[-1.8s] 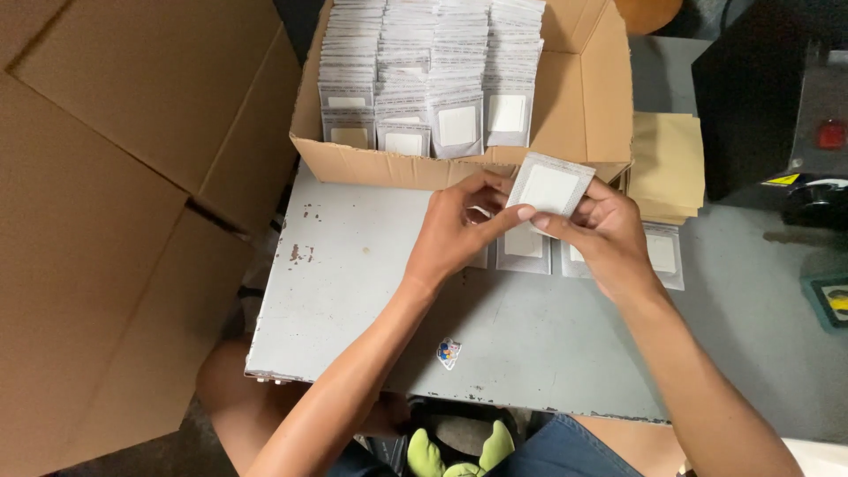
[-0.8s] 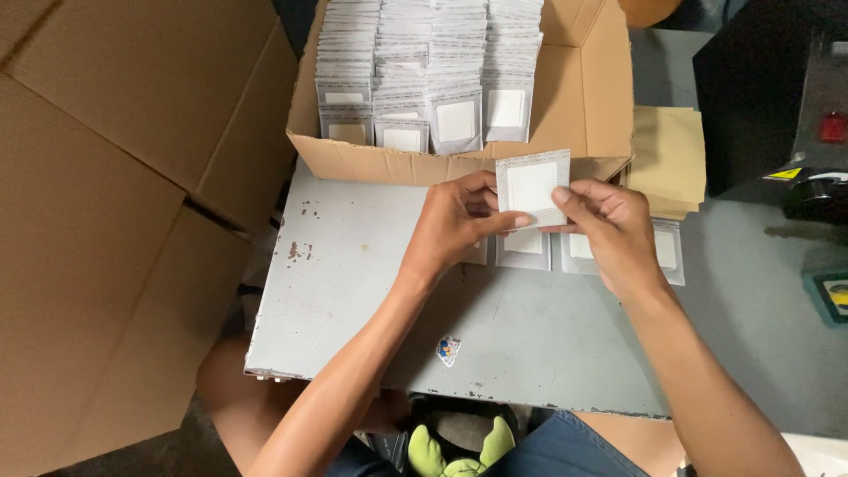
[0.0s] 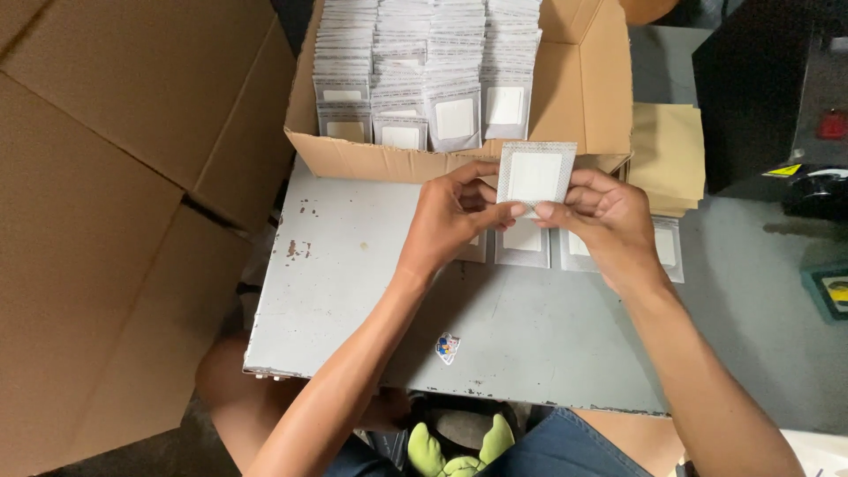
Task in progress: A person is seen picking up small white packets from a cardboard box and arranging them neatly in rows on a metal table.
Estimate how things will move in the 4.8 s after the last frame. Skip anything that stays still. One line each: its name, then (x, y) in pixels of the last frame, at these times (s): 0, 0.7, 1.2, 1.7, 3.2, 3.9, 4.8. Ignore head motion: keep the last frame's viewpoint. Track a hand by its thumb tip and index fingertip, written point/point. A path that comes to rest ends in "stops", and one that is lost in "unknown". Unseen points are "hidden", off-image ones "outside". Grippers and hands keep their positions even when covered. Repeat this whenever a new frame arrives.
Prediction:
small white packet in clear sleeve: (535, 178) (537, 172) (529, 183) (392, 215) (389, 237) (384, 241) (370, 229)
left hand: (520, 214)/(513, 177) (512, 212)/(507, 175) (494, 187)/(493, 187) (363, 232)/(368, 231) (386, 269)/(383, 240) (383, 267)/(378, 236) (358, 186)/(360, 175)
right hand: (532, 210)/(543, 185) (544, 203)/(547, 175) (545, 194)/(546, 191) (503, 228)/(503, 216) (456, 278)/(448, 244) (488, 238)/(485, 216) (488, 136)/(491, 133)

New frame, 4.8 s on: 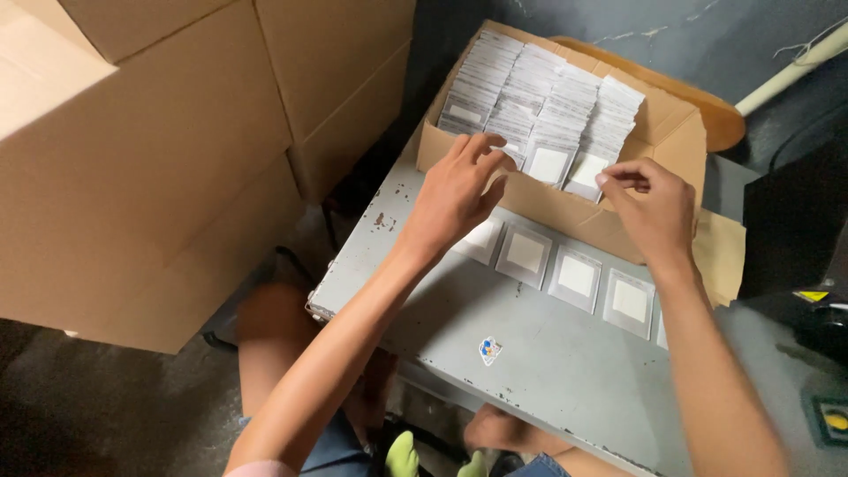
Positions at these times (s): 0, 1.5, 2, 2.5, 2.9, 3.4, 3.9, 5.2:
small white packet in clear sleeve: (547, 164) (552, 254) (555, 255) (573, 231) (577, 228) (586, 261) (569, 247) (557, 240)
left hand: (499, 179)/(507, 170) (555, 225)/(553, 221) (564, 220)/(558, 224) (566, 240)/(547, 240) (559, 227)/(547, 241) (567, 223)/(582, 216) (567, 246)/(564, 196) (556, 218)/(549, 168)
right hand: (603, 179)/(604, 179) (565, 251)/(582, 240) (556, 250)/(562, 246) (565, 245)/(579, 234) (602, 229)/(590, 231) (603, 244)/(595, 242) (593, 235)/(618, 213) (575, 249)/(572, 238)

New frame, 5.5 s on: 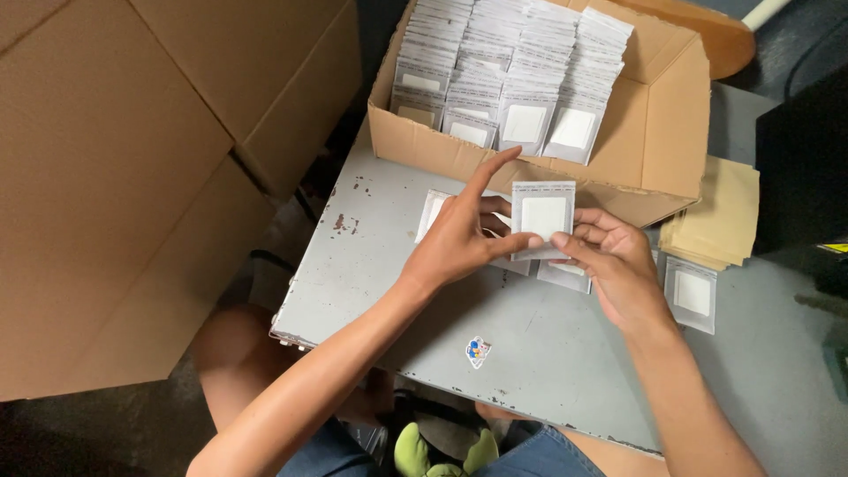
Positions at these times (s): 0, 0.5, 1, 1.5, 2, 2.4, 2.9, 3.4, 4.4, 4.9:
small white packet in clear sleeve: (542, 219) (544, 215) (543, 216) (539, 209) (458, 193) (391, 199) (394, 201) (396, 201) (381, 202) (381, 202)
left hand: (532, 245)/(518, 149) (536, 249)/(522, 147) (528, 241)/(525, 154) (511, 222)/(509, 156) (423, 222)/(412, 172) (338, 214)/(332, 182) (384, 245)/(382, 209) (380, 242)/(384, 212) (457, 174)/(463, 150) (456, 175)/(461, 150)
right hand: (555, 235)/(560, 215) (547, 242)/(554, 212) (546, 241)/(550, 221) (557, 224)/(553, 230) (476, 216)/(499, 194) (407, 219)/(409, 201) (436, 262)/(438, 223) (438, 257)/(434, 230) (531, 133)/(554, 129) (562, 122)/(570, 110)

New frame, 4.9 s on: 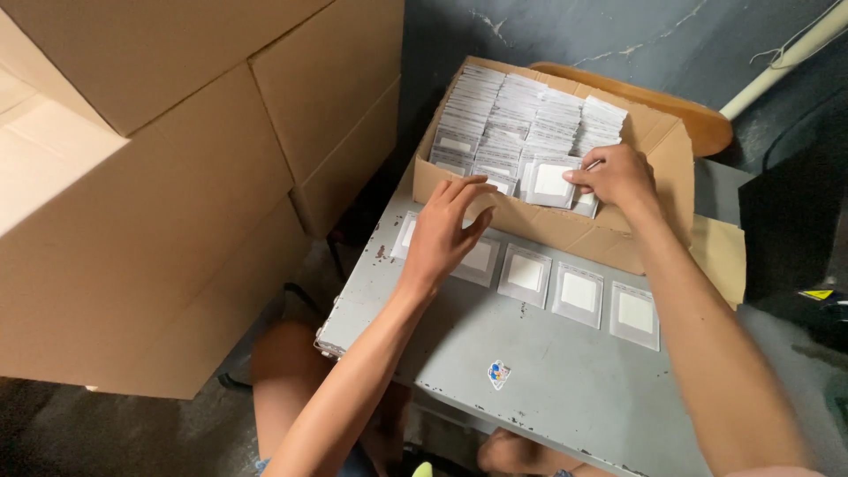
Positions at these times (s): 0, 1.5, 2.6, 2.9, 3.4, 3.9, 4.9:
small white packet in clear sleeve: (553, 183) (558, 269) (555, 272) (558, 273) (550, 304) (550, 296) (536, 280)
left hand: (491, 209)/(496, 190) (553, 267)/(539, 266) (548, 261)/(532, 278) (554, 275)/(538, 276) (546, 275)/(553, 247) (541, 298)/(548, 255) (539, 267)/(533, 219)
right hand: (572, 180)/(579, 171) (555, 275)/(567, 286) (569, 276)/(569, 267) (560, 286)/(567, 278) (571, 292)/(569, 293) (567, 279)/(579, 254) (558, 290)/(566, 265)

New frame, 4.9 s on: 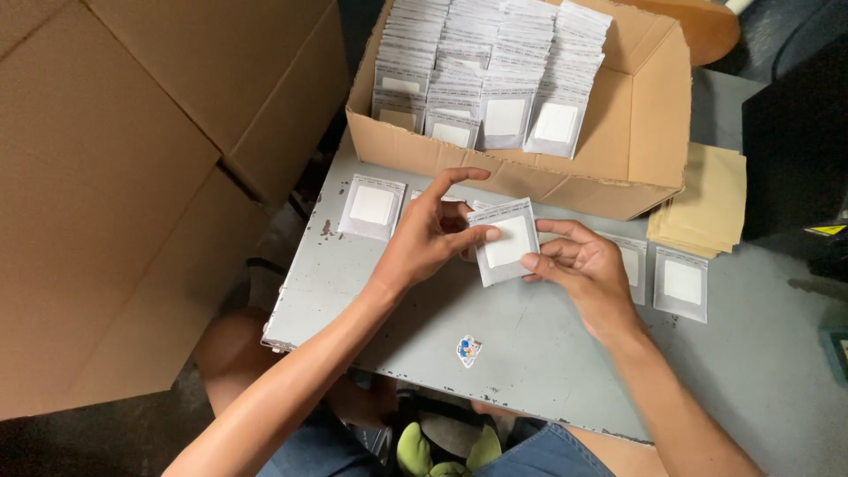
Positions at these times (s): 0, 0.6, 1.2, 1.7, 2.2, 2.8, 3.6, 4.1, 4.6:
small white packet in clear sleeve: (505, 241) (519, 224) (481, 206) (377, 195) (372, 208) stops
left hand: (496, 240)/(486, 179) (493, 255)/(488, 181) (424, 228)/(431, 218) (317, 208)/(323, 196) (311, 213)/(315, 203) (309, 207)/(321, 206) (304, 206)/(319, 213) (284, 179)/(298, 169) (425, 130)/(433, 112)
right hand: (523, 260)/(533, 226) (534, 243)/(552, 226) (487, 234)/(511, 217) (374, 220)/(382, 205) (370, 229)/(378, 213) (354, 254)/(351, 204) (353, 254)/(348, 200) (521, 116)/(509, 137) (478, 155)/(489, 152)

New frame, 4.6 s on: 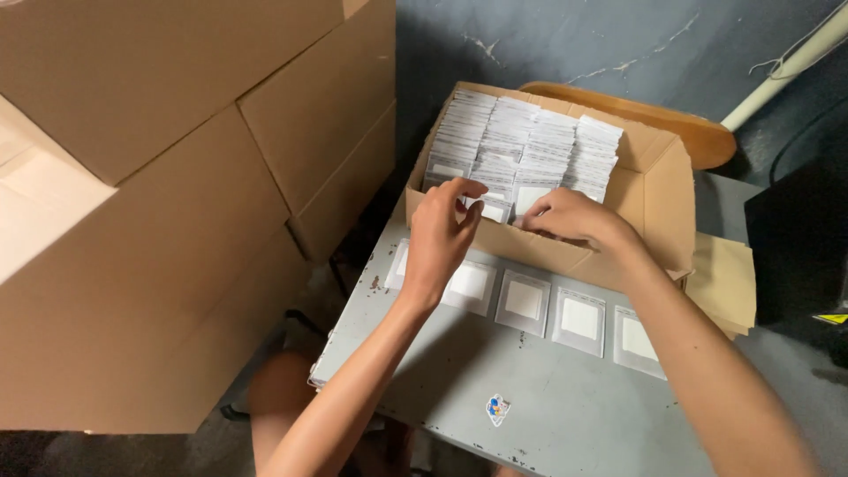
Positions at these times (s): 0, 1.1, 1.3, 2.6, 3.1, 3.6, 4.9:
small white packet in clear sleeve: (493, 211) (541, 233) (554, 292) (559, 305) (548, 274) (569, 296) (581, 311)
left hand: (477, 208)/(484, 196) (514, 225)/(504, 198) (552, 271)/(542, 272) (572, 288)/(558, 283) (554, 261)/(539, 271) (582, 317)/(571, 291) (552, 254)/(575, 267)
right hand: (515, 230)/(522, 229) (557, 232)/(571, 232) (568, 284)/(574, 266) (596, 281)/(590, 288) (572, 297)/(571, 309) (592, 287)/(596, 302) (586, 304)/(597, 294)

